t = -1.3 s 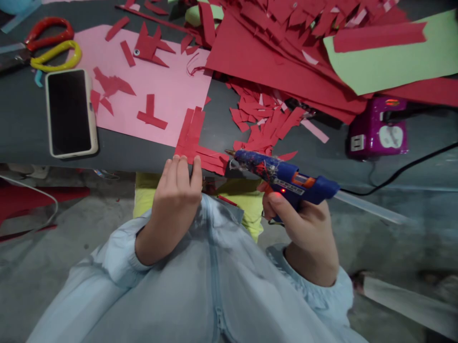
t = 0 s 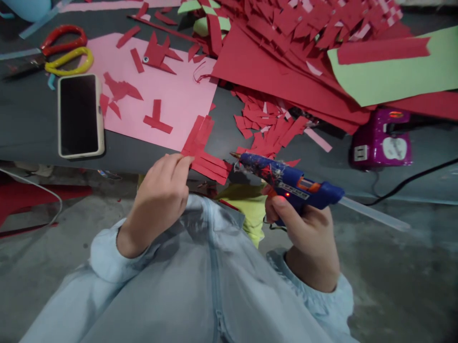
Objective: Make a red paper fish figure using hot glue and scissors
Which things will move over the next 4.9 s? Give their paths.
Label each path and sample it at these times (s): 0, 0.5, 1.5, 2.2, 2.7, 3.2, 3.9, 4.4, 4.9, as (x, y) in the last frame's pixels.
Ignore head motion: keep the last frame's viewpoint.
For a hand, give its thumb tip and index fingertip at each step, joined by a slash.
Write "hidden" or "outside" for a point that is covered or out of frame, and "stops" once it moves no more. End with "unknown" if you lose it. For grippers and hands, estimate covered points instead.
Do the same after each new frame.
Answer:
blue hot glue gun: (292, 182) (285, 175) (268, 175) (245, 173) (245, 172) (242, 172) (289, 172) stops
left hand: (180, 182)/(192, 158) (182, 175)/(196, 156) (183, 176)/(195, 150) (189, 179)/(196, 156) (189, 179)/(196, 156) (189, 178)/(196, 155) (186, 175)/(196, 157) stops
right hand: (269, 198)/(263, 195) (260, 189)/(255, 188) (250, 189)/(247, 195) (230, 186)/(241, 203) (232, 185)/(245, 211) (229, 184)/(244, 209) (267, 188)/(268, 204) stops

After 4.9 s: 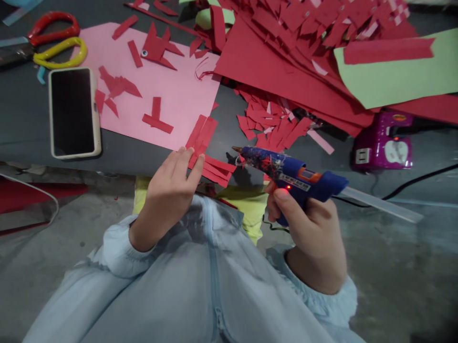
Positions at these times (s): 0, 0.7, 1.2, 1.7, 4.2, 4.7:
blue hot glue gun: (293, 175) (291, 176) (287, 175) (287, 176) (329, 183) (328, 186)
left hand: (186, 177)/(202, 157) (190, 178)/(206, 160) (188, 177)/(200, 154) (187, 177)/(199, 156) (216, 190)/(224, 160) (215, 186)/(214, 180)
right hand: (271, 192)/(270, 207) (269, 191)/(268, 203) (267, 189)/(265, 196) (267, 192)/(263, 202) (304, 200)/(295, 212) (303, 202)/(291, 216)

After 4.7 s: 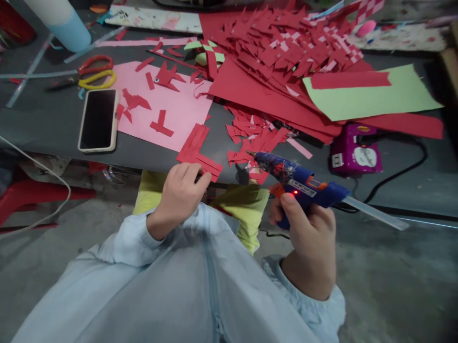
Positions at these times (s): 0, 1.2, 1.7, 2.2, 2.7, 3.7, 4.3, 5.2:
blue hot glue gun: (300, 180) (283, 177) (278, 175) (273, 174) (271, 173) (267, 173) (262, 167) (238, 155)
L-shaped woven red paper strips: (194, 155) (191, 147) (191, 146) (190, 147) (190, 147) (193, 145) stops
left hand: (206, 181)/(206, 177) (186, 167)/(186, 149) (201, 179)/(198, 153) (187, 179)/(185, 162) (191, 174)/(189, 159) (194, 164)/(190, 142) (194, 165)/(198, 150) (194, 164)/(188, 146)
right hand: (279, 195)/(273, 210) (262, 191)/(266, 210) (257, 190)/(260, 206) (255, 189)/(258, 203) (253, 188)/(259, 206) (249, 187)/(250, 197) (245, 181)/(249, 197) (224, 168)/(229, 184)

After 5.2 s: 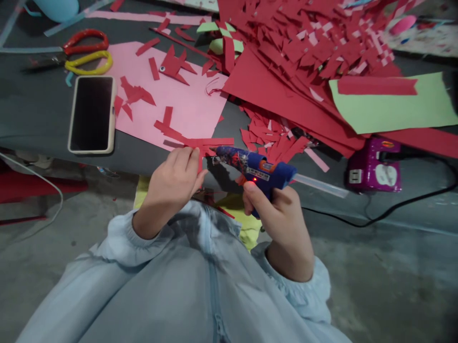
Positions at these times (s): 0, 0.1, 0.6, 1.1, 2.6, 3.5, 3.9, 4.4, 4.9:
blue hot glue gun: (258, 169) (248, 165) (237, 160) (238, 159) (305, 151) (288, 156) (290, 159) (290, 160) (295, 162)
left hand: (203, 171)/(197, 150) (203, 171)/(198, 150) (199, 170)/(198, 150) (199, 172)/(200, 150) (199, 171)/(199, 160) (203, 169)/(201, 149) (204, 170)/(210, 149) (203, 170)/(197, 147) (201, 170)/(208, 148)
right hand: (243, 183)/(243, 198) (236, 180)/(236, 192) (228, 174)/(241, 199) (230, 171)/(245, 199) (285, 167)/(277, 196) (269, 173)/(267, 198) (272, 175)/(270, 199) (270, 177)/(270, 202) (273, 178)/(271, 204)

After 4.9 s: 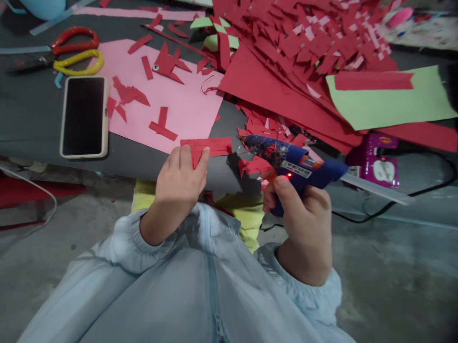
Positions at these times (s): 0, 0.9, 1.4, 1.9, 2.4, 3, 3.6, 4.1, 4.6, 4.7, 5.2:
blue hot glue gun: (293, 162) (364, 222) (347, 230) (352, 236) (440, 197) (443, 184) (428, 198) stops
L-shaped woven red paper strips: (198, 150) (197, 147) (193, 142) (202, 146) (314, 201) (314, 213) (302, 226) (248, 228) (228, 225) (230, 227) (236, 239)
left hand: (198, 172)/(205, 149) (189, 149)/(188, 124) (186, 144)/(179, 131) (201, 150)/(200, 124) (322, 207)/(316, 170) (325, 218)/(311, 188) (301, 233)/(300, 209) (242, 231)/(240, 213) (224, 229)/(212, 207) (227, 231)/(214, 209) (233, 240)/(224, 218)
right hand: (271, 178)/(270, 204) (339, 230)/(347, 220) (331, 241)/(335, 227) (343, 252)/(346, 234) (425, 210)/(443, 209) (428, 194)/(448, 186) (320, 238)/(317, 225) (311, 241)/(296, 236) (317, 233)/(306, 228) (278, 234)/(270, 227) (255, 247)/(247, 246)

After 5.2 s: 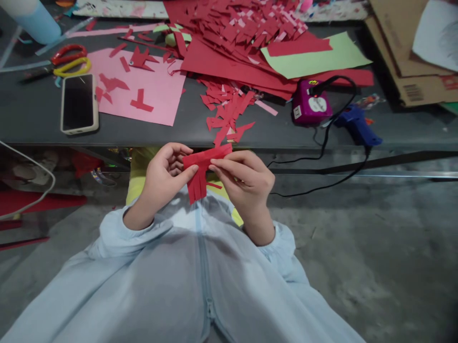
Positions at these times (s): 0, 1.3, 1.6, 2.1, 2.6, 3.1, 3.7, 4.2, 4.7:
L-shaped woven red paper strips: (200, 166) (196, 167) (197, 163) (201, 166) (190, 159) (197, 162) (198, 163) (193, 158) (189, 157)
left hand: (199, 168)/(190, 155) (194, 164)/(186, 150) (193, 165)/(186, 149) (193, 169)/(191, 153) (185, 158)/(176, 144) (189, 163)/(186, 150) (191, 164)/(186, 150) (187, 158)/(178, 145) (185, 153)/(174, 144)
right hand: (213, 165)/(207, 166) (254, 156)/(251, 163) (220, 166)/(217, 169) (224, 160)/(219, 163) (255, 155)/(252, 158) (218, 161)/(221, 154) (228, 154)/(228, 163) (248, 155)/(248, 157) (232, 154)/(224, 153)

